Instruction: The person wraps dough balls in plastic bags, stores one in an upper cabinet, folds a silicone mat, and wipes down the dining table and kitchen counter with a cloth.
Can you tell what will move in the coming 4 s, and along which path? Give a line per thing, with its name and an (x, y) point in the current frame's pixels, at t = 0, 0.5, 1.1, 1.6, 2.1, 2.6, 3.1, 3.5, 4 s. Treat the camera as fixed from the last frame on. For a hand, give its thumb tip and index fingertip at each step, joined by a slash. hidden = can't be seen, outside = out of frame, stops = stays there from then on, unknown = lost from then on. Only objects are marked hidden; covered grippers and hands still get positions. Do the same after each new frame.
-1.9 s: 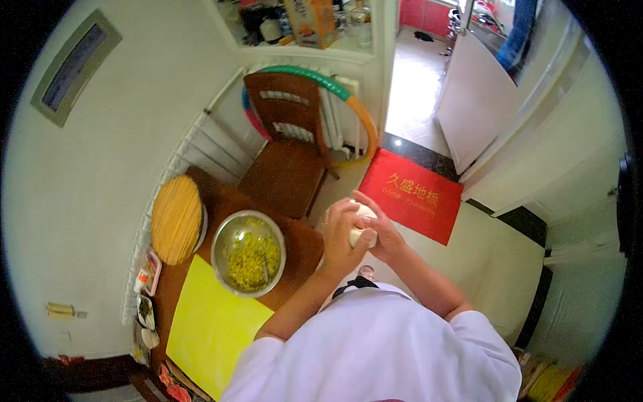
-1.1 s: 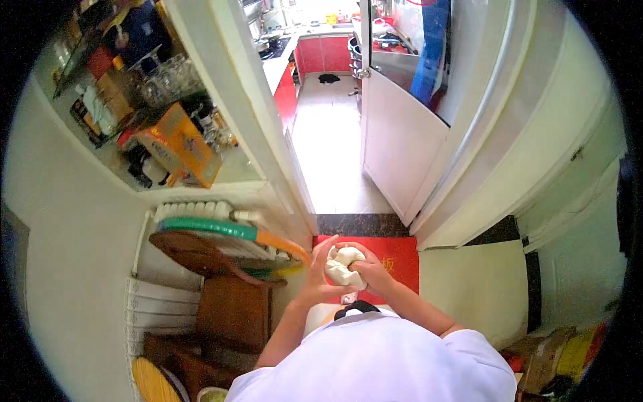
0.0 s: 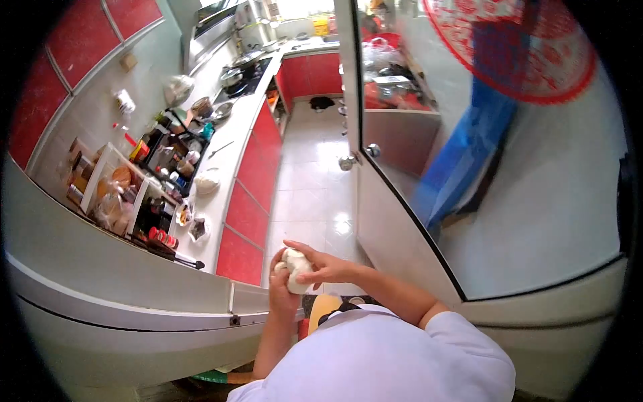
white dough ball: (295, 270) (250, 192) (197, 175) (188, 129) (179, 117) (158, 122) (164, 122) (177, 123) (197, 119)
left hand: (289, 270)/(286, 248) (270, 214)/(260, 194) (216, 195)/(208, 188) (202, 143)/(189, 150) (190, 135)/(194, 131) (175, 130)/(166, 131) (179, 134)/(180, 137) (169, 131)/(171, 131) (196, 125)/(199, 130)
right hand: (299, 280)/(287, 244) (273, 205)/(264, 196) (221, 200)/(200, 176) (204, 146)/(197, 144) (196, 134)/(190, 126) (174, 132)/(172, 133) (181, 131)/(179, 137) (194, 124)/(189, 132) (201, 123)/(202, 127)

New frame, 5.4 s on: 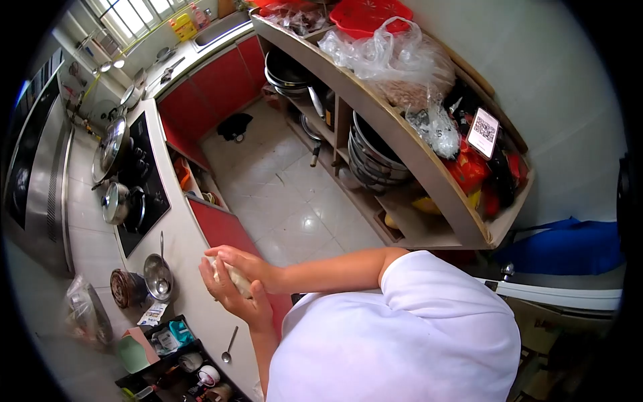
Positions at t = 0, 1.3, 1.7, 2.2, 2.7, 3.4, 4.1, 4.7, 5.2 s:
white dough ball: (232, 277) (200, 311) (197, 303) (199, 314) stops
plastic bag of peanuts: (404, 65) (404, 65) (404, 65) (423, 62) (402, 75) (396, 70) (394, 66) (408, 76) (414, 76)
plastic bag of brown grain: hidden hidden hidden hidden hidden hidden (350, 51) (359, 51) (366, 48)
left hand: (255, 282)/(218, 260) (208, 314)/(207, 311) (205, 303)/(200, 299) (263, 227)/(258, 222) (308, 162)/(309, 153) (348, 56)/(351, 40) (343, 41)/(342, 31) (364, 42)/(363, 43) (380, 26)/(376, 28)
right hand: (221, 255)/(206, 256) (289, 317)/(282, 307) (320, 277)/(313, 261) (370, 73)/(362, 60) (412, 43)/(406, 39) (360, 29)/(357, 21) (395, 46)/(395, 37) (419, 54)/(420, 52) (433, 51)/(434, 50)

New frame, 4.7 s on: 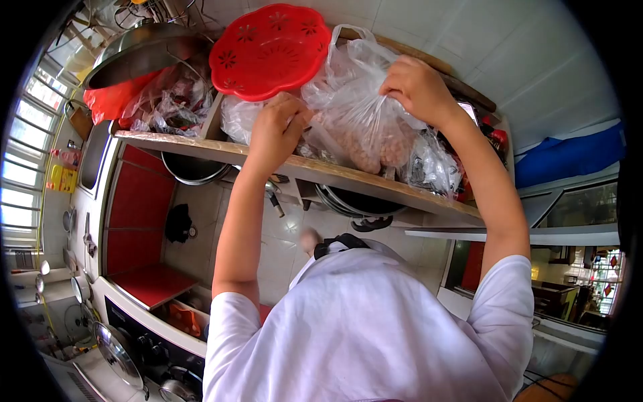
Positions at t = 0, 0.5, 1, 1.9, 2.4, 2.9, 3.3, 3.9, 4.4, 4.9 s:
plastic bag of peanuts: (367, 113) (373, 107) (369, 105) (359, 92) (369, 99) (362, 105) stops
plastic bag of brown grain: (316, 143) (329, 137) (326, 135) hidden hidden hidden hidden hidden hidden hidden
crinkled clear bag with dark contents: (432, 166) (432, 166) (432, 166) (432, 166) (441, 162) (446, 159) (455, 165) (453, 164) (458, 212) hidden
small white plastic bag bundle: hidden hidden hidden hidden (426, 172) (427, 172) (426, 142) (432, 168) hidden hidden
left hand: (307, 116)/(305, 115) (321, 79)/(313, 82) (302, 81)/(294, 86) (379, 133)/(383, 127) (400, 154)/(409, 147) (407, 156)/(414, 155) (394, 129)/(400, 120) (414, 167)/(412, 164) (405, 199)/(405, 189) (354, 323)/(347, 316)
right hand: (390, 94)/(390, 90) (406, 80)/(405, 77) (409, 78)/(408, 76) (420, 174)/(414, 145) (452, 156)/(442, 153) (459, 152)/(451, 150) (465, 151)/(455, 148) (464, 151)/(452, 149) (442, 188)/(421, 166) (373, 342)/(347, 353)

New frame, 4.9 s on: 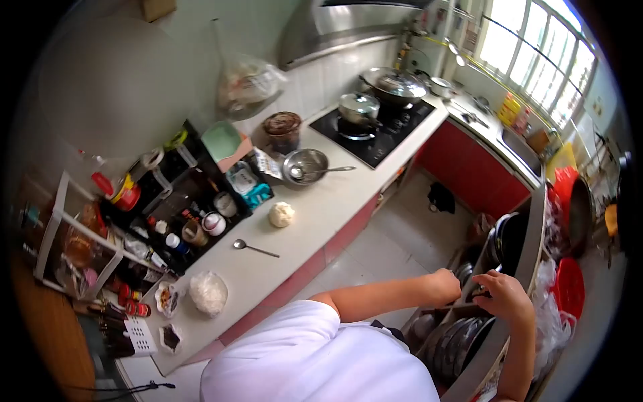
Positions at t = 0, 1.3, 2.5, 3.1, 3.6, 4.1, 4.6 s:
left hand: (441, 302)/(445, 298) (67, 236)/(62, 234) unknown
right hand: (478, 302)/(478, 281) (272, 222)/(252, 207) unknown

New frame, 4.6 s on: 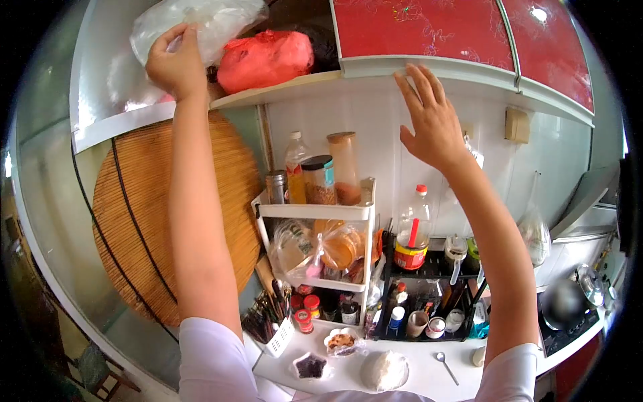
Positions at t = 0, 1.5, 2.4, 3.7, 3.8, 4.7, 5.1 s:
empty clear plastic bag: (199, 27) outside (459, 387) (464, 392) (464, 392) (458, 393) (455, 384)
left hand: (197, 27)/(186, 29) (443, 401)/(451, 393) (440, 361)/(441, 361) (462, 378)/(463, 375) (464, 386)/(465, 383) (456, 385)/(451, 384) (457, 366)/(453, 368)
right hand: (410, 121)/(401, 75) outside outside outside/(476, 398) (475, 400)/(475, 396) (479, 397)/(478, 388) (476, 390)/(476, 379)

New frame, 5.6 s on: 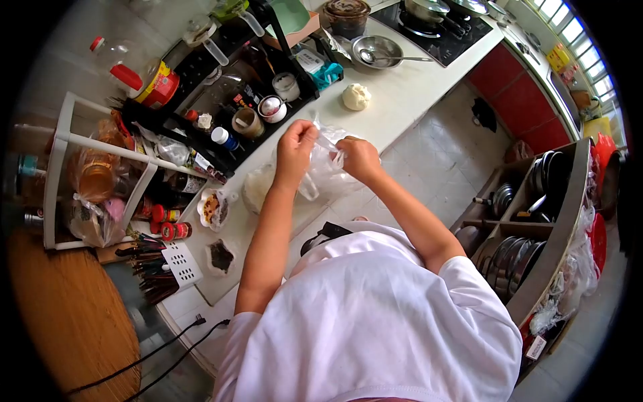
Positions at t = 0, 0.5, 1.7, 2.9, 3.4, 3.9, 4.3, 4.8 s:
empty clear plastic bag: (325, 163) (321, 158) (345, 159) (355, 149) (338, 112) (320, 117) (335, 120) (341, 123)
left hand: (320, 129)/(319, 130) (241, 110)/(249, 115) (338, 178)/(359, 164) (344, 147)/(345, 146) (304, 120)/(308, 114) (276, 112)/(284, 104) (325, 134)/(314, 127) (314, 159)/(308, 149)
right hand: (340, 161)/(337, 151) (353, 152)/(347, 145) (370, 138)/(370, 142) (386, 127)/(384, 123) (390, 115)/(386, 109) (371, 135)/(360, 115) (370, 115)/(370, 110) (395, 102)/(390, 100)

